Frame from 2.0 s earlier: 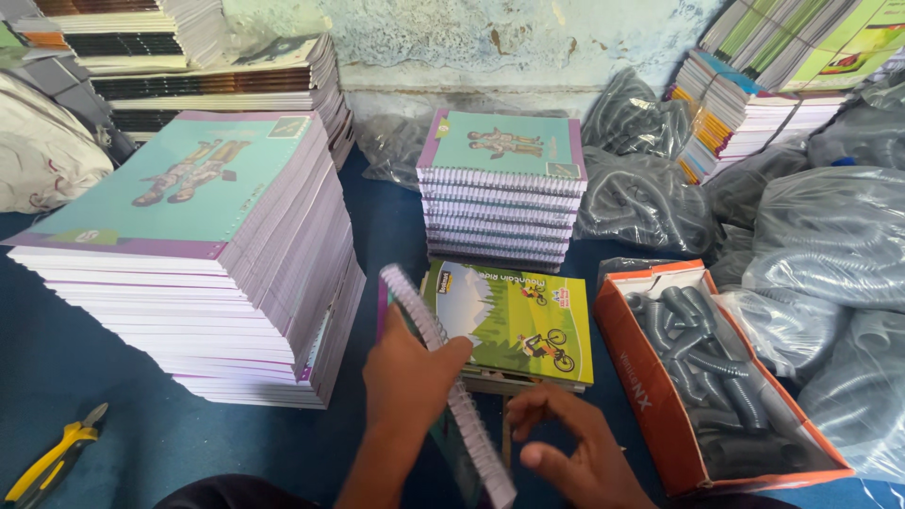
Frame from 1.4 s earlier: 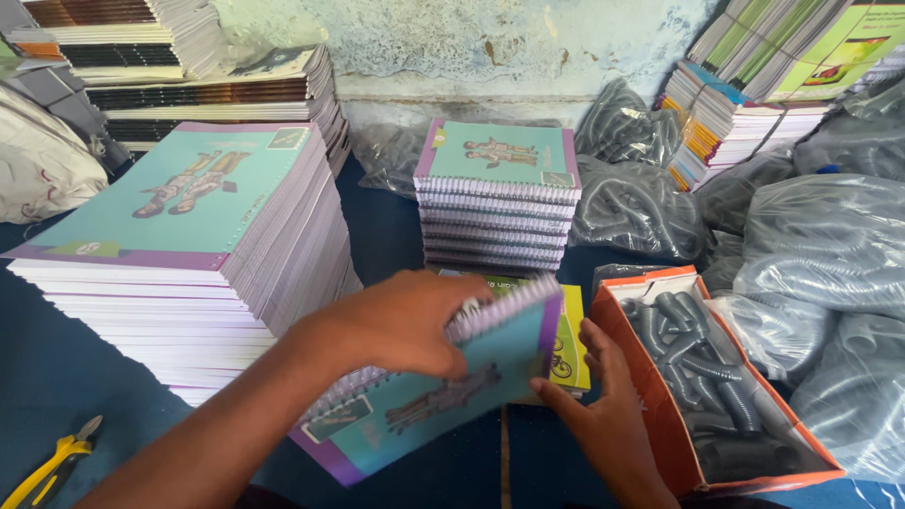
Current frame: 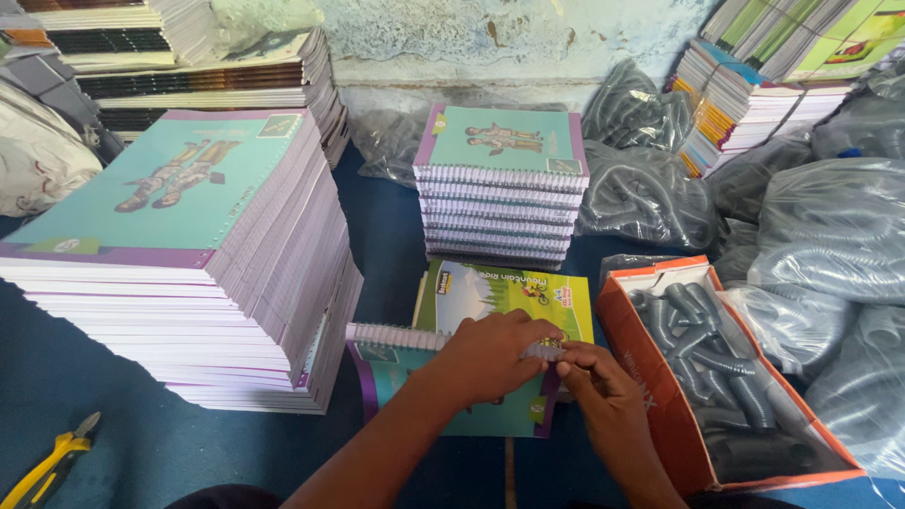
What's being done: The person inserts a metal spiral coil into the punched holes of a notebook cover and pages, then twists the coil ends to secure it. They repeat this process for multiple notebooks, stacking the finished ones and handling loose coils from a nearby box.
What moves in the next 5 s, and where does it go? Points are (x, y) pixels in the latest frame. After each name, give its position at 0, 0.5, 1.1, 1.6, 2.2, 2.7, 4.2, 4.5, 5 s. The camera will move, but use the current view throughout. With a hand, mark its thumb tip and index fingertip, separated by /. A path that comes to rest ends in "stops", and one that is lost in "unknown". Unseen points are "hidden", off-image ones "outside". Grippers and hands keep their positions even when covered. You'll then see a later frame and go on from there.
teal spiral-bound notebook: (452, 382) (454, 381) (453, 385) (453, 381) (455, 380) (456, 377) (483, 349) (507, 268) (514, 292)
left hand: (541, 367)/(555, 337) (541, 360)/(559, 341) (549, 355)/(549, 341) (561, 381)/(567, 341) (549, 369)/(563, 339) (552, 367)/(556, 324) (396, 320)/(390, 299) (423, 253)/(416, 237) (435, 311)/(415, 287)
right hand: (568, 369)/(559, 362) (567, 362)/(558, 356) (569, 357)/(561, 359) (585, 348)/(574, 346) (590, 343)/(577, 347) (570, 375)/(562, 339) (588, 337)/(602, 287) (614, 277)/(607, 268) (587, 320)/(596, 294)

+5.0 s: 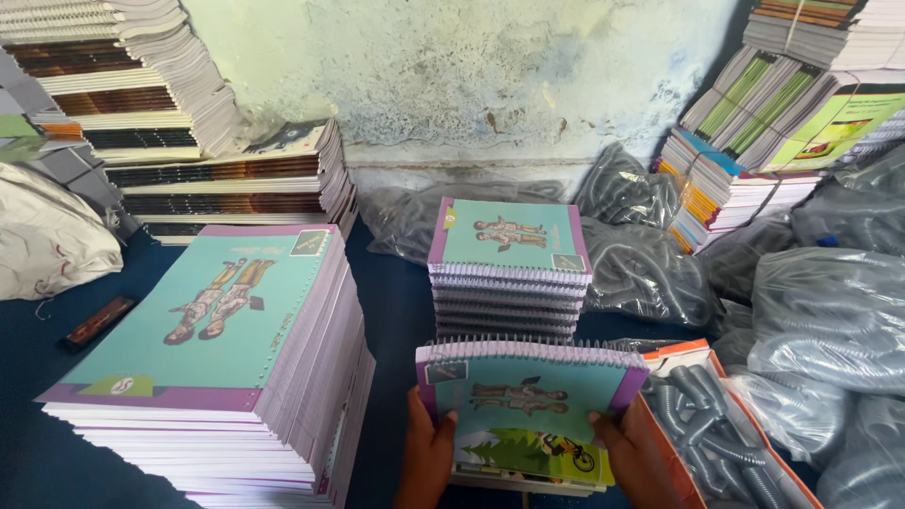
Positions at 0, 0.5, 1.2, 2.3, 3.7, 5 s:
teal spiral-bound notebook: (526, 396) (524, 376) (515, 207) (503, 222) stops
left hand: (452, 410)/(432, 385) (444, 404)/(434, 388) (448, 214)/(442, 208) (468, 254)/(457, 265) (494, 419)/(489, 403) (269, 410)/(231, 355)
right hand: (594, 417)/(600, 389) (591, 404)/(592, 374) (575, 215)/(572, 222) (572, 249)/(583, 257) (526, 414)/(531, 413) (519, 421)/(522, 416)

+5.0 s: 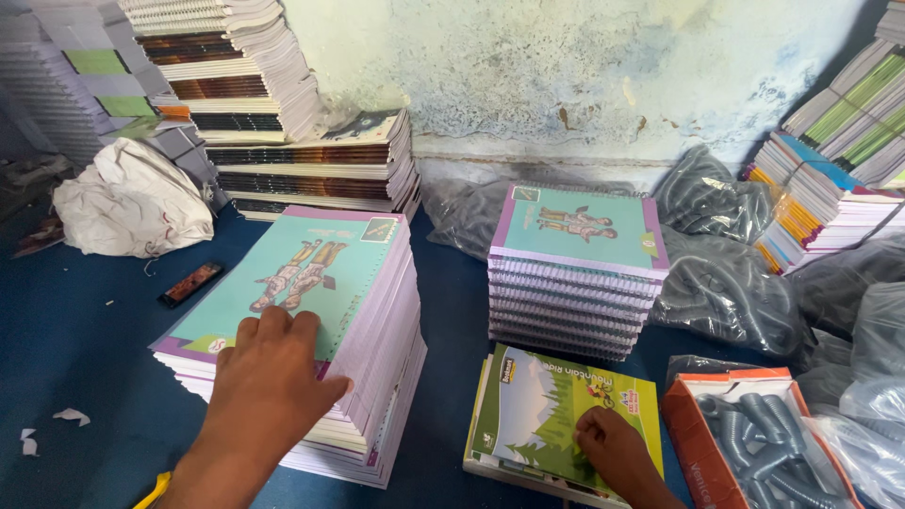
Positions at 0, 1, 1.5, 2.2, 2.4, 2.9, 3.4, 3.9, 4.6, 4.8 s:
left hand: (340, 392)/(309, 334) (338, 364)/(303, 342) (324, 346)/(302, 323) (323, 343)/(300, 329) (319, 338)/(299, 329) (296, 370)/(301, 329) (292, 371)/(298, 319) (293, 370)/(265, 293) (232, 324)/(261, 322) (260, 332)/(275, 331)
right hand: (579, 436)/(584, 431) (524, 394)/(524, 396) (322, 378)/(361, 349) (314, 369)/(369, 326) (310, 364)/(353, 335) (314, 367)/(352, 334) (343, 333)/(359, 301) (333, 347)/(321, 318) (321, 345)/(311, 313) (330, 355)/(315, 323)

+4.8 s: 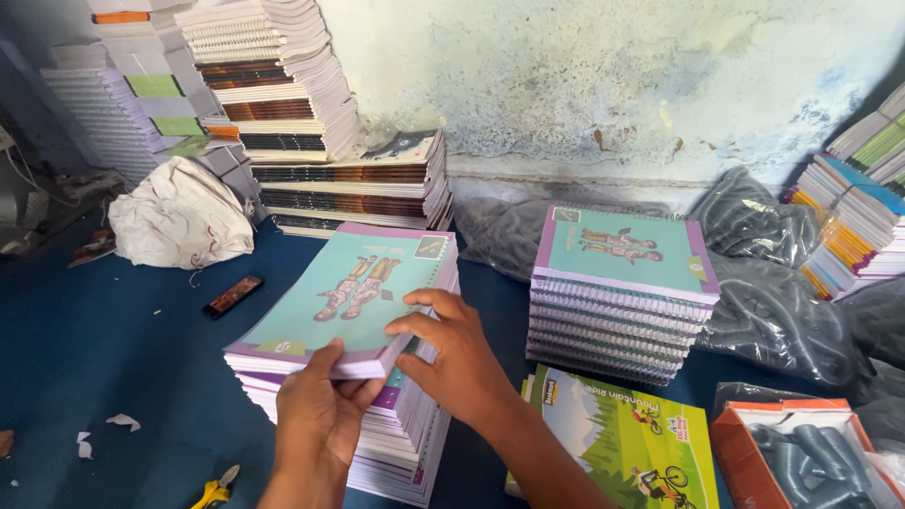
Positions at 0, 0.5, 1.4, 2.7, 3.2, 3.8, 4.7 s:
teal unbound punched notebook: (351, 293) (385, 286) (647, 411) (648, 400) (622, 404) (669, 392) (666, 393)
left hand: (333, 340)/(342, 340) (352, 359)/(350, 344) (561, 417)/(561, 387) (571, 396)/(567, 377) (567, 401)/(556, 385) (608, 373)/(599, 360) (618, 388)/(592, 366)
right hand: (403, 364)/(391, 334) (554, 345)/(549, 318) (737, 427)/(728, 406) (629, 415)/(644, 326) (627, 402)/(620, 375) (733, 370)/(712, 356) (704, 417)/(709, 396)

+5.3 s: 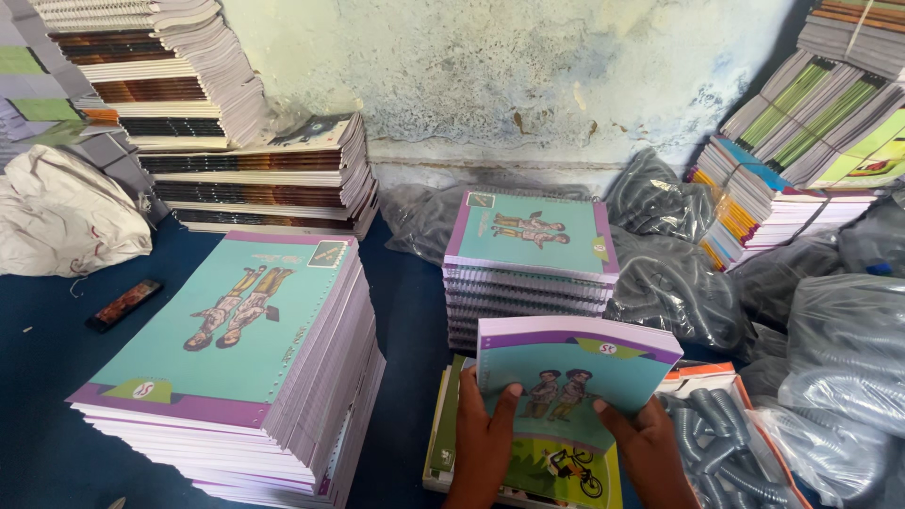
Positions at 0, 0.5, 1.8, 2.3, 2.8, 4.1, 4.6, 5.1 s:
teal unbound punched notebook: (566, 385) (566, 384) (540, 435) (524, 436) (532, 444) (542, 453) stops
left hand: (514, 379)/(496, 372) (514, 381)/(499, 372) (521, 459)/(510, 459) unknown
right hand: (603, 406)/(603, 393) (600, 405)/(601, 384) (535, 400)/(521, 362) (520, 405)/(500, 367) (528, 413)/(516, 398) (693, 485)/(703, 474) (687, 478)/(695, 476) (671, 432)/(696, 434)

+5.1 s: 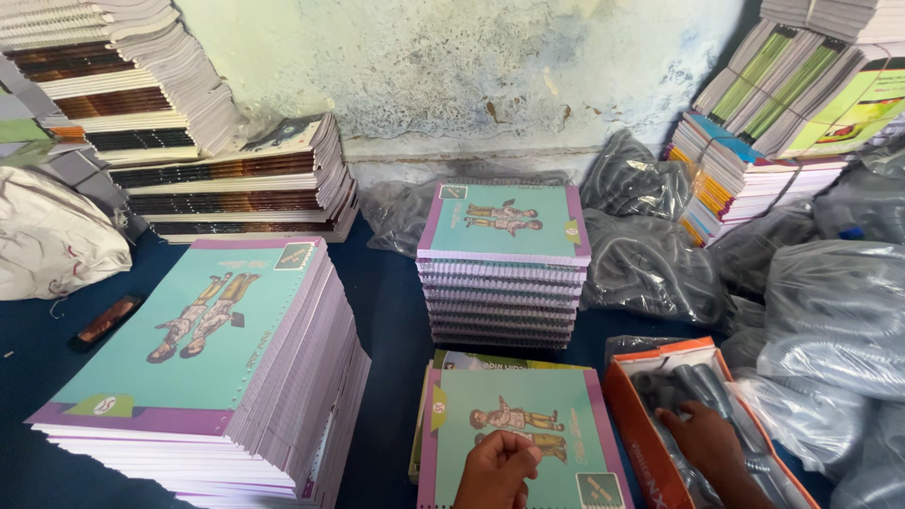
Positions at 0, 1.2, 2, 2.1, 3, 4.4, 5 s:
gray spiral coil: hidden outside outside outside outside (503, 507) outside
left hand: (535, 454)/(530, 453) outside outside outside outside (308, 508)/(318, 503) outside
right hand: (659, 413)/(685, 413) outside outside outside outside (834, 497)/outside outside

